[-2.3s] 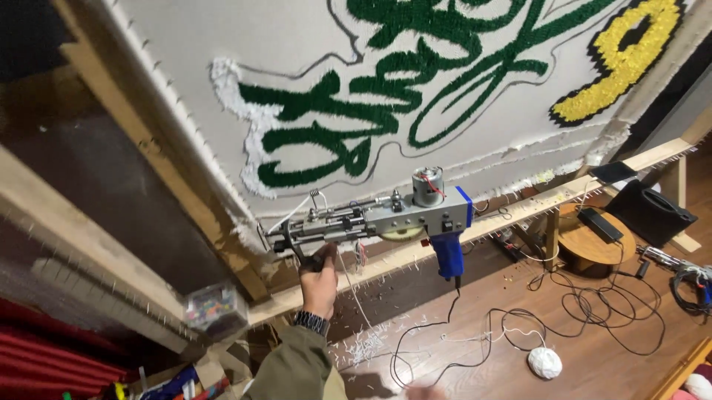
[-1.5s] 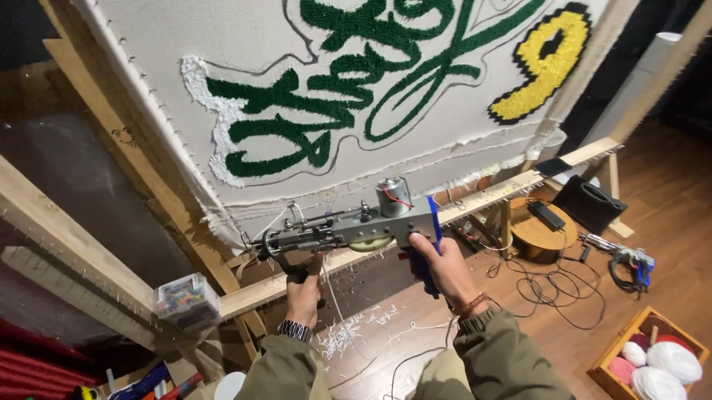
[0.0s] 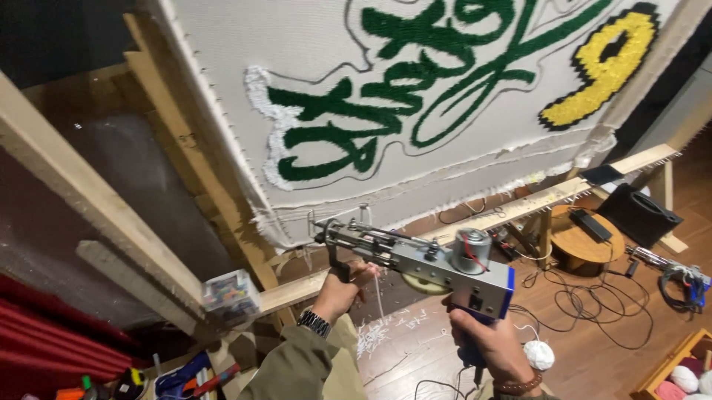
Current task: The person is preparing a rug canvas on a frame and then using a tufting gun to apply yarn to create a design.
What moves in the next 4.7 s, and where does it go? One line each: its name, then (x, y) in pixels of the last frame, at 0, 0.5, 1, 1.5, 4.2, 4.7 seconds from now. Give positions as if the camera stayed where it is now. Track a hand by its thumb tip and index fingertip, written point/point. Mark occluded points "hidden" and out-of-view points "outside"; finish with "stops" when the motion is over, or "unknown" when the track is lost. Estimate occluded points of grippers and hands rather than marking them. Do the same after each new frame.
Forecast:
grey and blue tufting gun: (428, 264) (420, 260) (408, 264) (422, 247) (440, 222) (442, 227)
white yarn strand: (378, 293) (367, 291) (363, 290) (384, 269) stops
left hand: (374, 269)/(377, 271) (359, 272)/(363, 259) (356, 268)/(359, 257) (364, 303)/(354, 283) unknown
right hand: (451, 312)/(458, 310) (436, 306)/(439, 308) (413, 308)/(415, 307) (426, 291)/(437, 304) (448, 269)/(457, 291) (455, 274)/(459, 294)

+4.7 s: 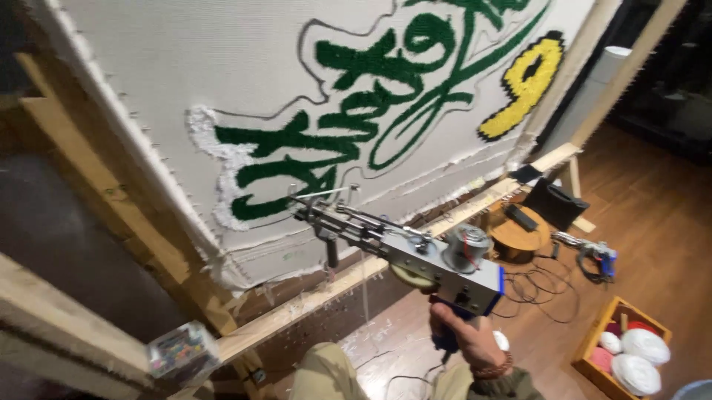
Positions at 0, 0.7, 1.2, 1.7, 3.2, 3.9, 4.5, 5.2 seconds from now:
grey and blue tufting gun: (414, 256) (388, 273) (357, 281) (361, 282) (348, 276) (340, 276) (328, 279) (321, 274)
white yarn strand: (365, 294) (365, 294) (325, 323) (325, 322) (309, 323) (299, 323) (290, 326) (290, 326)
right hand: (434, 304)/(438, 322) (410, 321)/(415, 330) (376, 330)/(385, 334) (375, 330)/(384, 330) (355, 327)/(369, 343) (346, 323)/(359, 340) (331, 331)/(338, 333) (325, 327)/(334, 320)

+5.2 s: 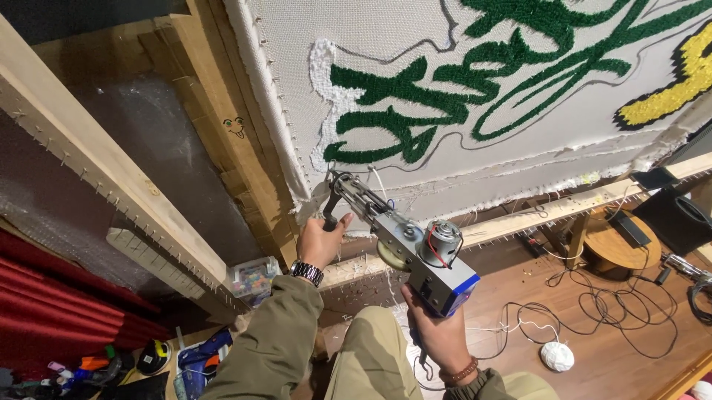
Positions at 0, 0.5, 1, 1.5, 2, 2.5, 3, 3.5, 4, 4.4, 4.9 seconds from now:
grey and blue tufting gun: (404, 242) (405, 239) (425, 247) (455, 255) (451, 259) (437, 253) (434, 250) (429, 244) (413, 240) (411, 238) (416, 234)
white yarn strand: (392, 289) (392, 289) (392, 289) (422, 302) (416, 304) (396, 300) (391, 295) (391, 291) (390, 284) (394, 290) hidden
left hand: (351, 216)/(334, 241) (352, 210)/(331, 233) (368, 247)/(369, 221) (408, 237)/(403, 246) (410, 246)/(406, 258) (399, 248)/(396, 259) (395, 251)/(395, 251) (394, 244)/(392, 245) (375, 228)/(365, 222) (371, 225)/(363, 220) (370, 219)/(364, 215)
right hand: (402, 296)/(410, 291) (404, 292)/(413, 299) (431, 306)/(438, 312) (463, 317)/(468, 317) (462, 315)/(467, 320) (448, 309)/(455, 319) (443, 304)/(451, 315) (435, 299)/(446, 312) (417, 292)/(426, 308) (415, 288)/(423, 304) (417, 285)/(428, 302)

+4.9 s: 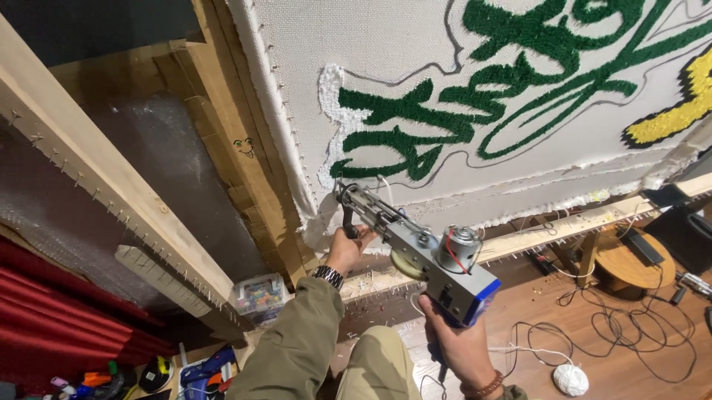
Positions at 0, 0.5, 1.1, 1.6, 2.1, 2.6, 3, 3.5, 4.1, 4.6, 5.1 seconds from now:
grey and blue tufting gun: (418, 250) (419, 251) (462, 263) (464, 269) (444, 267) (441, 266) (450, 269) (467, 283) (346, 258) (374, 274) (386, 275)
white yarn strand: hidden hidden (423, 289) (425, 297) (404, 306) (406, 303) (413, 303) (479, 334) (530, 358) (633, 270) (590, 292)
left hand: (373, 235)/(366, 230) (375, 234)/(366, 228) (415, 239)/(405, 241) (419, 251)/(417, 257) (406, 265)/(404, 272) (405, 261)/(395, 265) (405, 251)/(396, 266) (401, 255)/(400, 256) (317, 245)/(323, 266) (336, 272)/(335, 279) (345, 270)/(347, 289)
right hand: (420, 303)/(431, 321) (423, 303)/(434, 321) (473, 323)/(481, 339) (479, 332)/(484, 340) (458, 326)/(463, 333) (454, 323)/(459, 329) (508, 349)/(477, 324) (403, 331)/(408, 303) outside outside (615, 180)/(598, 178)

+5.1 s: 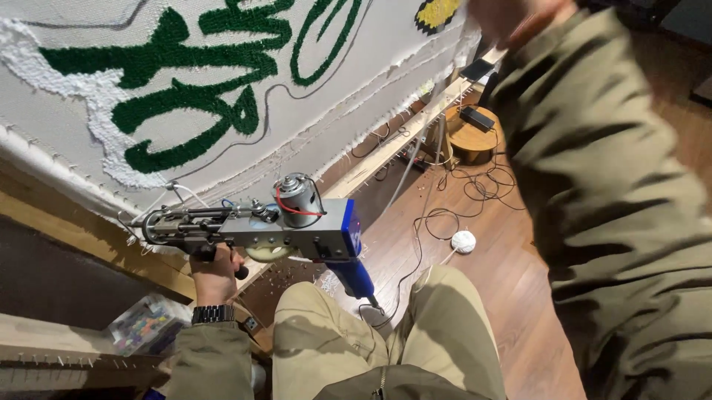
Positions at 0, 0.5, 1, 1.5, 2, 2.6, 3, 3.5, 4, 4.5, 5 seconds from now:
grey and blue tufting gun: (269, 231) (285, 222) (296, 207) (318, 205) (315, 203) (303, 204) (294, 202) (274, 209) (274, 211) (271, 207) (276, 201)
white yarn strand: (412, 161) (347, 290) (347, 290) (278, 263) (267, 259) (252, 260) (242, 261) (225, 263) (224, 265) (216, 267) (216, 267)
left hand: (225, 246)/(234, 264) (234, 231)/(243, 251) (242, 228)/(246, 236) (261, 222)/(263, 221) (257, 215)/(254, 211) (251, 218)/(248, 211) (249, 215)/(244, 210) (228, 213)/(227, 210) (228, 211)/(225, 210) (223, 207)/(219, 206) (224, 204)/(222, 201)
right hand: (402, 56)/(391, 61) (374, 206)/(361, 189) (330, 249)/(334, 249) (331, 237)/(352, 253) (320, 245)/(339, 263) (308, 242)/(325, 259) (296, 243)/(317, 264) (282, 255)/(294, 264) (281, 257)/(293, 258) (281, 256)/(293, 257) (284, 250)/(303, 263)

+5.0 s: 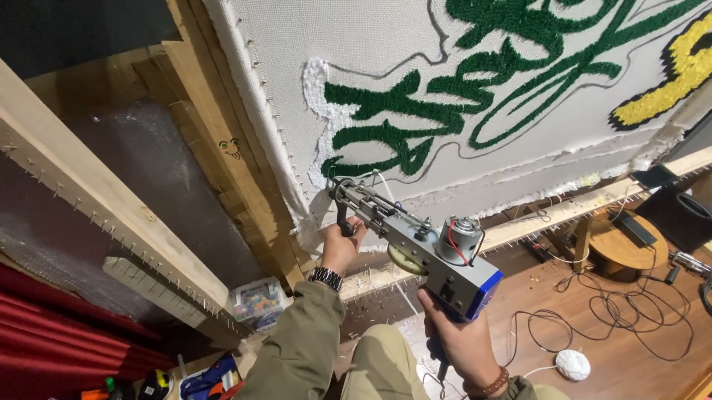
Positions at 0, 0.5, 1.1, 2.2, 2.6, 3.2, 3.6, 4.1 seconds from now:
grey and blue tufting gun: (416, 244) (443, 255) (454, 264) (415, 250) (412, 252) (416, 250) (434, 259) (463, 267)
white yarn strand: (405, 298) (394, 305) (410, 312) (386, 299) (382, 296) (391, 296) (398, 295) (407, 301)
left hand: (363, 227)/(360, 223) (398, 246)/(390, 248) (405, 249)/(396, 252) (376, 239)/(370, 238) (371, 237)/(362, 234) (372, 228)/(370, 233) (388, 242)/(379, 241) (411, 243)/(402, 237)
right hand: (418, 297)/(430, 318) (451, 313)/(464, 332) (466, 317)/(474, 329) (421, 302)/(429, 309) (415, 301)/(434, 327) (418, 300)/(434, 320) (442, 310)/(456, 332) (470, 317)/(479, 338)

